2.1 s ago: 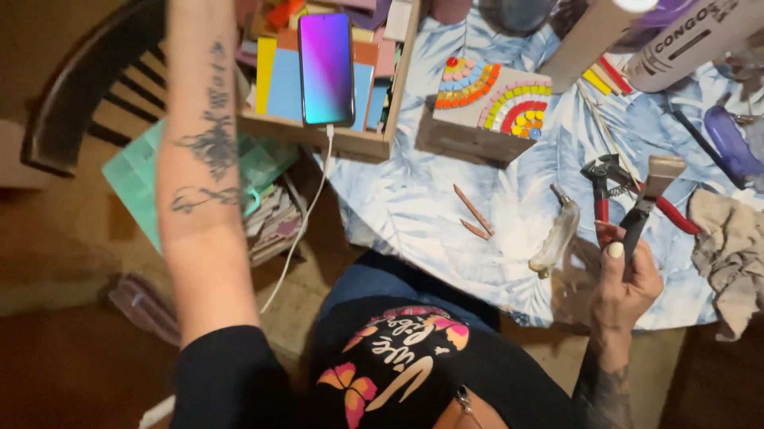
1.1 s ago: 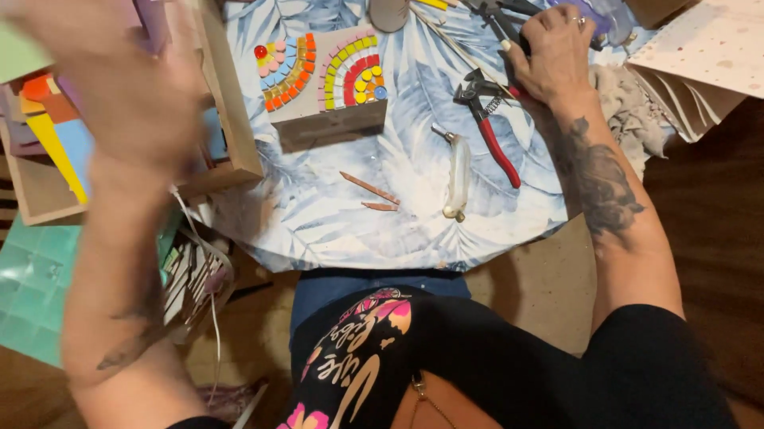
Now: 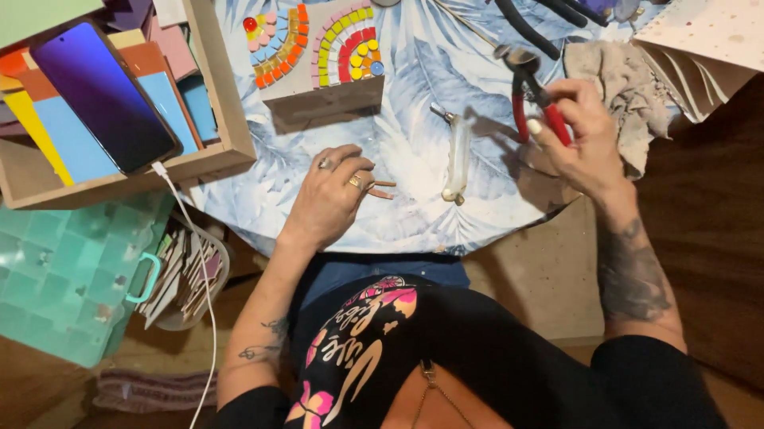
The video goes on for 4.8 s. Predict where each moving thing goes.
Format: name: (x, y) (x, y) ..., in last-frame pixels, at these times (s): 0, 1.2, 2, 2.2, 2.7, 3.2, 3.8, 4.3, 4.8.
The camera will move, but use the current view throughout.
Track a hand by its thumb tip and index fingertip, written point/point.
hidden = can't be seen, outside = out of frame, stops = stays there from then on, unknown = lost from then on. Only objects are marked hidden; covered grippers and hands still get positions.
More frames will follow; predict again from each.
red-handled tile nippers: (531, 91) (426, 141) (427, 152) (427, 153) (425, 153) (426, 156) (428, 153) (447, 127) (421, 137)
thin green tile strip with terracotta back: (372, 182) (361, 166) (364, 172) (365, 171) (365, 171) (364, 172) (349, 165) (345, 162) (339, 180)
left hand: (370, 181)/(368, 179) (347, 167)/(356, 162) (354, 170)/(362, 166) (355, 172)/(363, 167) (353, 173)/(360, 169) (354, 172)/(360, 167) (332, 164)/(341, 165) (328, 162)/(337, 165) (324, 181)/(330, 179)
right hand: (535, 125)/(547, 124) (470, 159)/(448, 136) (472, 167)/(445, 141) (472, 167)/(446, 140) (472, 167)/(443, 138) (474, 170)/(448, 146) (473, 170)/(450, 145) (485, 150)/(467, 120) (466, 159)/(441, 129)

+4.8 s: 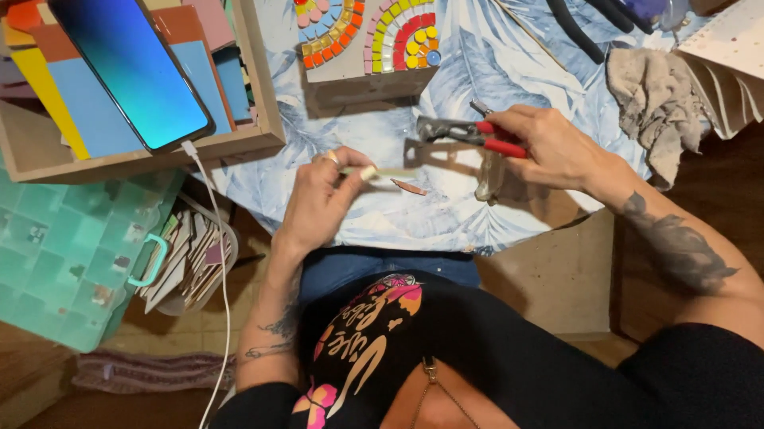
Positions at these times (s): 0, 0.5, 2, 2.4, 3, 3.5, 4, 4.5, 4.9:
red-handled tile nippers: (470, 133) (552, 167) (417, 134) (421, 136) (426, 133) (434, 138) (434, 143) (433, 140) (433, 131)
thin green tile strip with terracotta back: (380, 173) (391, 176) (333, 172) (340, 163) (342, 160) (348, 159) (348, 163) (347, 161) (348, 149)
left hand: (374, 174)/(378, 173) (386, 181)/(384, 174) (330, 172)/(321, 172) (340, 160)/(330, 159) (344, 156)/(334, 155) (346, 155)/(336, 153) (346, 159)/(335, 157) (348, 156)/(339, 154) (346, 144)/(347, 140)
right hand: (510, 159)/(485, 126) (516, 194)/(523, 175) (453, 149)/(428, 120) (455, 148)/(434, 120) (462, 147)/(439, 119) (471, 156)/(447, 127) (470, 161)/(448, 131) (469, 160)/(449, 131) (469, 156)/(460, 121)

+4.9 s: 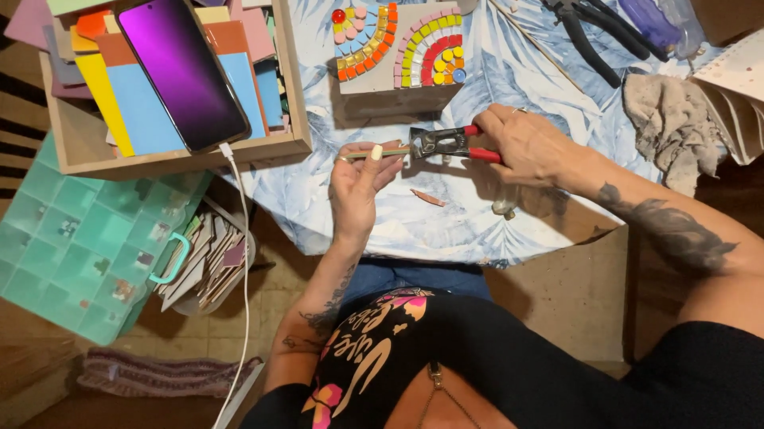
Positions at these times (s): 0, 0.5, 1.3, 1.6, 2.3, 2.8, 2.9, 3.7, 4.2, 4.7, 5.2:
right hand: (491, 166)/(482, 132) (475, 161)/(480, 127) (495, 169)/(477, 136) (495, 169)/(475, 138) (492, 167)/(474, 138) (491, 168)/(473, 139) (493, 167)/(476, 141) (495, 164)/(478, 131) (489, 170)/(469, 135) stops

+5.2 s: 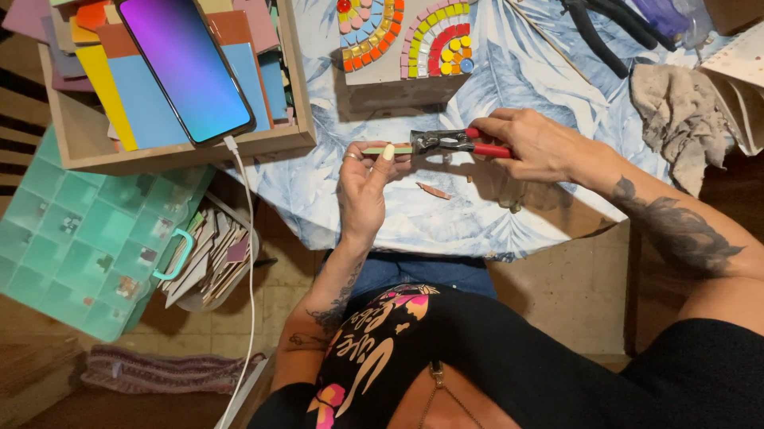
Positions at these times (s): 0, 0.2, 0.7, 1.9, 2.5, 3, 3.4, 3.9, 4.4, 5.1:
left hand: (386, 151)/(385, 145) (385, 152)/(385, 147) (384, 150)/(385, 145) (370, 145)/(373, 137) (367, 146)/(369, 137) (367, 145)/(371, 140) (381, 151)/(383, 146) (385, 151)/(387, 146) (384, 151)/(386, 147) (379, 148)/(381, 142)
right hand: (492, 160)/(473, 128) (493, 161)/(475, 131) (494, 160)/(476, 133) (481, 146)/(476, 117) (477, 147)/(473, 116) (481, 141)/(482, 113) (498, 159)/(481, 126) (493, 164)/(472, 128) (492, 162)/(472, 130) (481, 158)/(475, 130)

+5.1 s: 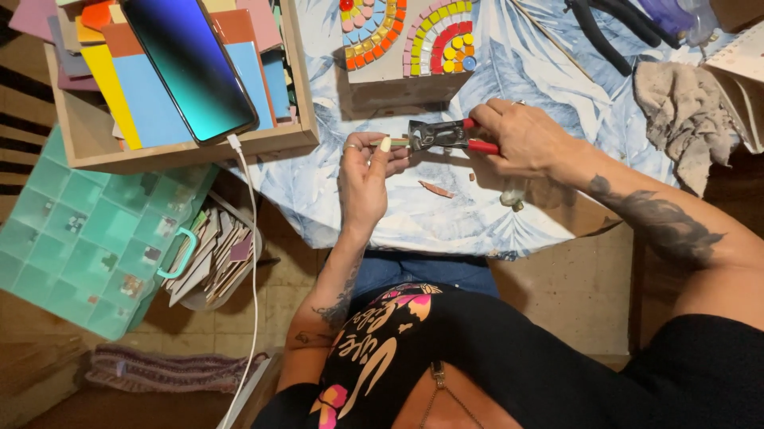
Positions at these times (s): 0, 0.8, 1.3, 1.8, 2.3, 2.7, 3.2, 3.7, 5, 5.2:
thin green tile strip with terracotta back: (392, 142) (398, 143) (400, 145) (399, 145) (393, 136) (400, 140) stops
left hand: (381, 143)/(383, 138) (385, 144)/(392, 139) (388, 144)/(394, 140) (388, 145)/(394, 140) (385, 137)/(391, 135) (385, 140)/(398, 142) (395, 143)/(407, 147) (394, 142)/(406, 147) (398, 142)/(405, 146) (396, 138)/(400, 141)
right hand: (483, 154)/(478, 127) (499, 157)/(479, 121) (495, 160)/(475, 124) (492, 157)/(475, 127) (481, 141)/(485, 116) (495, 154)/(477, 115) (496, 160)/(475, 122) (495, 159)/(475, 123) (496, 158)/(481, 134) (490, 151)/(480, 123)

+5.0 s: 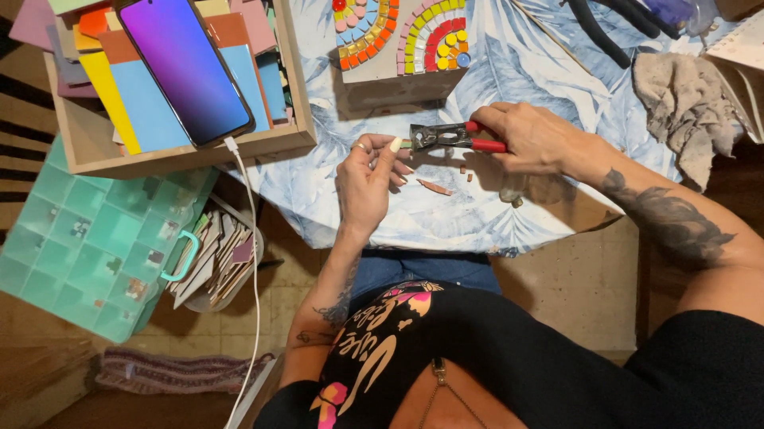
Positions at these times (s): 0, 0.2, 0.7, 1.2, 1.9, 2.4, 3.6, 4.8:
right hand: (493, 155)/(478, 132) (487, 149)/(477, 121) (489, 148)/(477, 108) (496, 154)/(473, 115) (492, 162)/(467, 127) (490, 163)/(468, 129) (495, 160)/(485, 137) (492, 160)/(468, 121)

